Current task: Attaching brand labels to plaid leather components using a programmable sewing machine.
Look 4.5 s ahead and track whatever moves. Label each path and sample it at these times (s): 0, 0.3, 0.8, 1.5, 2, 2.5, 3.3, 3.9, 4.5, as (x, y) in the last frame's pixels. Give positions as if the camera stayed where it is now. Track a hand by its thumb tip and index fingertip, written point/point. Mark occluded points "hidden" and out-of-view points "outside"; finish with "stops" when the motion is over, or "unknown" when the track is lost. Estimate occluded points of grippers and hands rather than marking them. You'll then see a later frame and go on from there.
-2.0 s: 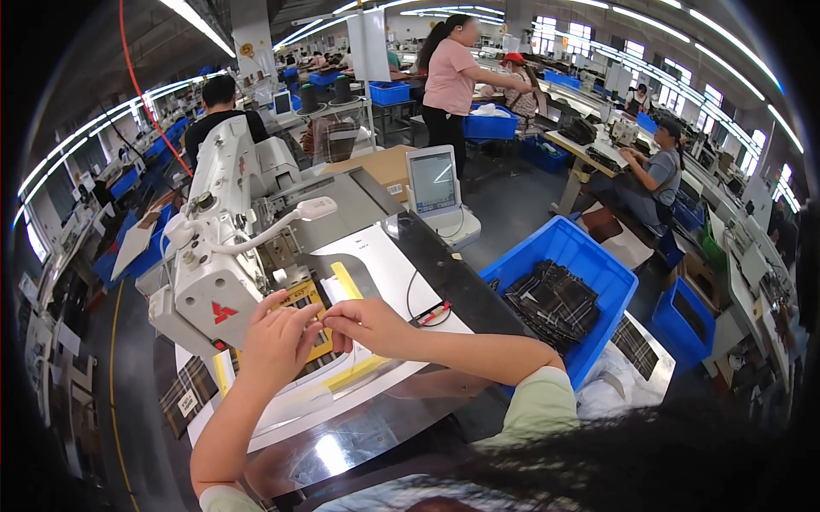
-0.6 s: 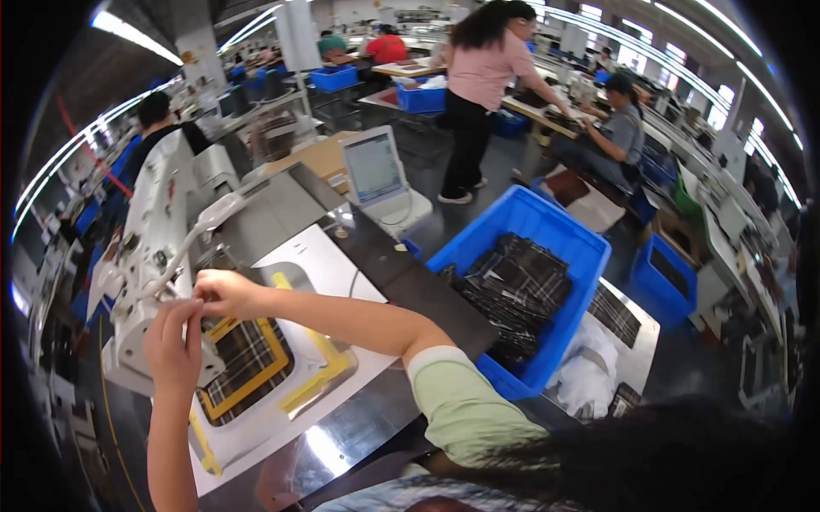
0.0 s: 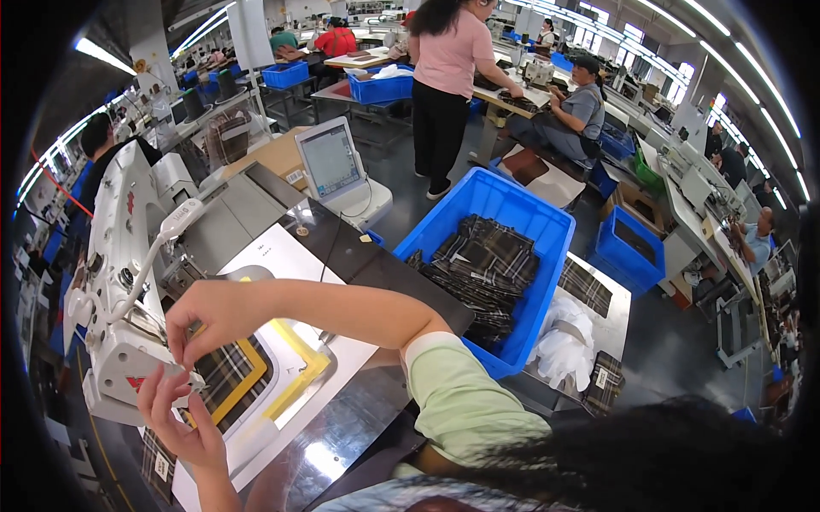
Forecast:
red and black thread snips: (360, 303) (360, 303) (360, 303) (338, 330) (287, 372) (271, 378) (284, 382) (265, 361) (265, 361)
thin dark sewing thread: (184, 370) (177, 392) (176, 394) (230, 370) (238, 364) (248, 364) (250, 364) (241, 376) (177, 343)
left hand: (189, 395)/(171, 378) (190, 393)/(159, 363) (190, 390)/(181, 374) (224, 377)/(221, 378) (231, 371)/(228, 373) (240, 374)/(236, 375) (242, 375)/(239, 378) (241, 378)/(235, 376) (173, 375)/(162, 371)
right hand: (192, 364)/(188, 361) (191, 394)/(189, 384) (187, 395)/(183, 383) (347, 334)/(334, 325) (285, 356)/(280, 360) (247, 351)/(269, 380) (248, 351)/(272, 369) (242, 386)/(202, 360) (191, 327)/(184, 320)

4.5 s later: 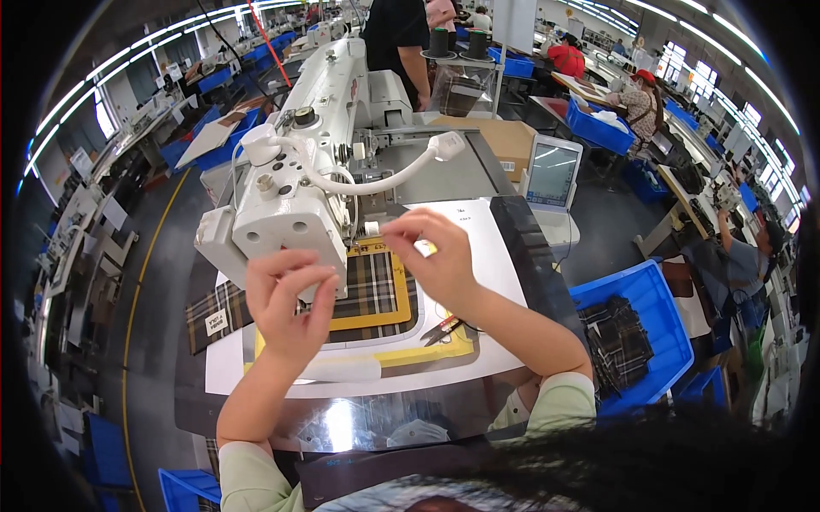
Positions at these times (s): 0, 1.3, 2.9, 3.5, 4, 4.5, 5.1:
thin dark sewing thread: (361, 250) (346, 198) (346, 197) (347, 197) (348, 193) (352, 202) (345, 377)
right hand: (384, 244)/(383, 234) (364, 191)/(356, 181) (362, 191)/(355, 183) (361, 190)/(356, 184) (357, 196)/(352, 184) (368, 183)/(368, 179) (351, 375)/(338, 368)

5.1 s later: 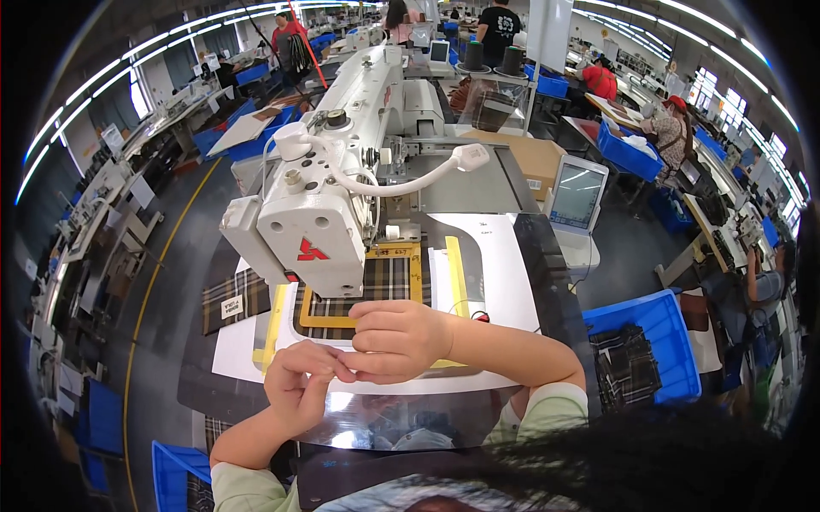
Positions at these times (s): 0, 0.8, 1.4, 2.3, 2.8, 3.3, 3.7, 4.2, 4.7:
thin dark sewing thread: (348, 369) (382, 254) (373, 248) (372, 243) (371, 244) (391, 240) hidden hidden hidden
left hand: (326, 369)/(322, 367) (372, 280)/(385, 278) (366, 254)/(377, 249) (370, 252)/(382, 251) (371, 252)/(381, 252) (386, 332)/(402, 323) (358, 367)/(373, 362) (361, 382)/(368, 379) (358, 385)/(365, 381)
right hand: (355, 368)/(343, 359) (385, 233)/(387, 229) (376, 236)/(379, 232) (375, 237)/(377, 231) (377, 239)/(377, 233) (392, 238)/(392, 232) (419, 239)/(413, 229) (450, 250)/(450, 237) (433, 247)/(434, 236)

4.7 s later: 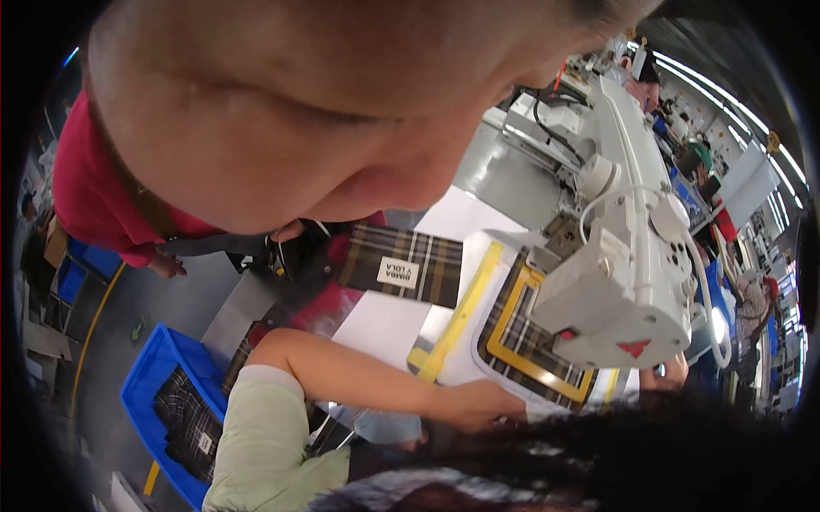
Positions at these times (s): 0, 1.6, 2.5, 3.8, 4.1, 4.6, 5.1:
thin dark sewing thread: hidden hidden hidden (646, 359) (631, 337) (606, 317) (608, 312)
left hand: (514, 436)/(520, 434) (509, 431)/(516, 428) (512, 429)/(516, 426) (514, 420)/(519, 418) (566, 402)/(577, 392) (595, 331)/(597, 322) (600, 321)/(605, 317)
right hand: (644, 356)/(650, 348) (639, 352)/(644, 345) (640, 352)/(644, 342) (636, 350)/(639, 340) (629, 338)/(630, 329) (622, 319)/(618, 311) (618, 317)/(613, 305)

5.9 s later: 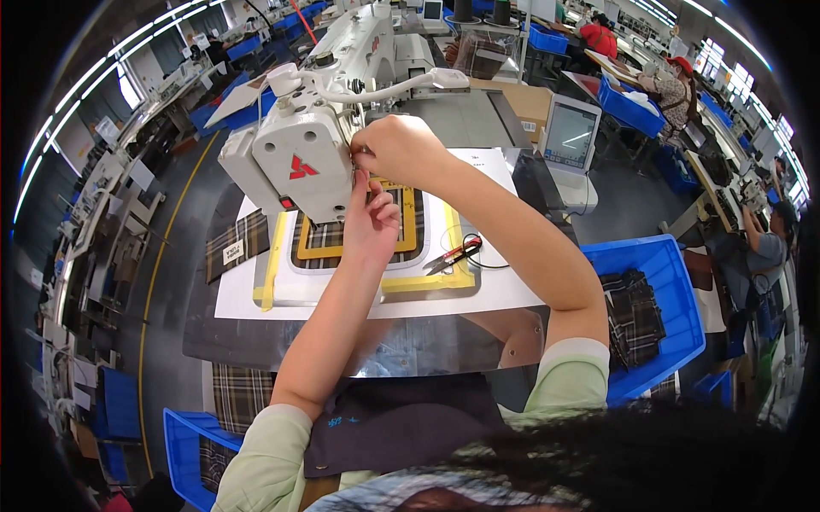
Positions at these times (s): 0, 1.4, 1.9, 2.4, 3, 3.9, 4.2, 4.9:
thin dark sewing thread: (356, 164) (370, 326) (357, 270) (354, 276) (360, 220) (343, 236) (338, 249) (354, 270)
left hand: (356, 171)/(365, 168) (363, 334)/(361, 334) (350, 266)/(353, 273) (342, 243)/(355, 241) (360, 245)/(364, 264) (338, 276)/(340, 277) (337, 277)/(339, 279) (335, 275)/(344, 270)
right hand: (361, 157)/(360, 154) (389, 327)/(385, 322) (364, 273)/(367, 269) (359, 293)/(361, 287) (374, 178)/(361, 187) (343, 208)/(344, 211) (337, 221)/(338, 225) (353, 221)/(354, 225)

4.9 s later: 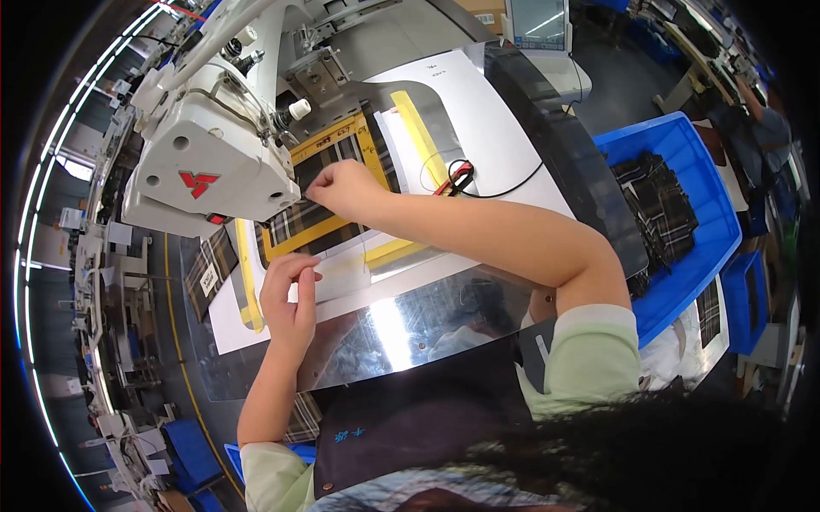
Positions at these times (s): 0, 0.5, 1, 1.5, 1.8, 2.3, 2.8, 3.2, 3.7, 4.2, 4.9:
thin dark sewing thread: (329, 250) (358, 247) (310, 269) (316, 258) (322, 245) (313, 202) stops
left hand: (307, 269)/(315, 259) (329, 273)/(329, 269) (288, 274)/(295, 267) (296, 260)/(295, 252) (311, 248)/(309, 241) (293, 220)/(294, 213) (307, 203)/(307, 194) stops
right hand: (310, 193)/(315, 195) (378, 226)/(368, 218) (323, 274)/(316, 269) (329, 264)/(326, 260) (332, 248)/(331, 240) (327, 199)/(329, 193) (323, 198)/(328, 191) (322, 196)/(327, 189) (318, 197)/(326, 189) (319, 196)/(325, 187) (318, 197)/(321, 183)

